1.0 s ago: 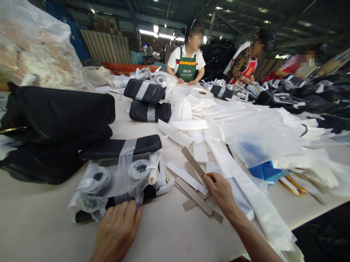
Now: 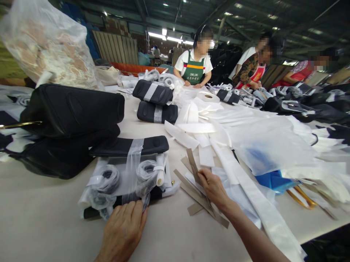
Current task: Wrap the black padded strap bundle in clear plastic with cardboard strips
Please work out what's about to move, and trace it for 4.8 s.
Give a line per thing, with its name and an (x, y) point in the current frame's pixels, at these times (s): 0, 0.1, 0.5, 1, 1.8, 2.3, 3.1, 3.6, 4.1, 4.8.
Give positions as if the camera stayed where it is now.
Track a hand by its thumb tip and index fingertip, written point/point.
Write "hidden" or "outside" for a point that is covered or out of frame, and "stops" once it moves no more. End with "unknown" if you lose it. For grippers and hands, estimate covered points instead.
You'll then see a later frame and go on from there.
white-faced cardboard strip: (194, 181) (194, 181) (194, 181) (197, 184) (194, 162) stops
brown cardboard strip: (193, 166) (196, 163) (201, 160) (207, 159) (197, 178) stops
long brown cardboard strip: (201, 199) (201, 199) (201, 199) (201, 199) (201, 199) (192, 187) (214, 206) stops
brown cardboard strip: (199, 207) (199, 207) (199, 207) (199, 207) (199, 207) (198, 208) (209, 201) stops
right hand: (199, 174)/(197, 179) (200, 172)/(198, 177) (200, 174)/(203, 174) (203, 172)/(200, 173) (204, 189)/(200, 190) (201, 180)/(198, 183) unknown

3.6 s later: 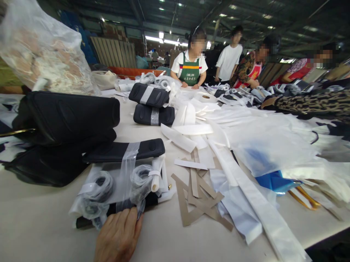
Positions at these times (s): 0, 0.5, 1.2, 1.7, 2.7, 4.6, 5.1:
brown cardboard strip: (203, 209) (203, 209) (203, 209) (191, 214) (206, 206) stops
small white and brown cardboard strip: hidden hidden (181, 194) (190, 189) (145, 217) hidden hidden

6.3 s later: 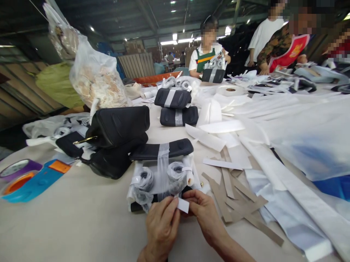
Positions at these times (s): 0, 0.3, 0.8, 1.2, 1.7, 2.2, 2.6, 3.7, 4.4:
left hand: (175, 207)/(178, 200) (176, 207)/(179, 200) (178, 210)/(175, 199) (178, 210)/(177, 199) (177, 210)/(175, 199) (178, 209)/(176, 200) (178, 208)/(178, 200) (176, 209)/(180, 202) (177, 215)/(180, 205)
right hand: (182, 202)/(183, 199) (186, 197)/(183, 197) (183, 203)/(186, 201) (182, 202)/(187, 205) (186, 204)/(189, 209) (183, 203)/(186, 206) (182, 205)/(181, 204) (182, 207)/(183, 208) (180, 203)/(178, 209)

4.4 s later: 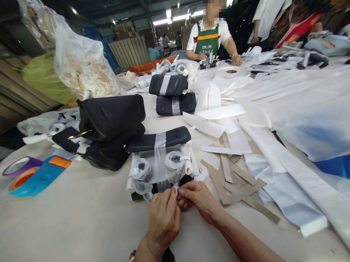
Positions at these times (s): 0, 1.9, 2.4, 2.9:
right hand: (176, 189)/(176, 195) outside outside (215, 198)/(219, 207)

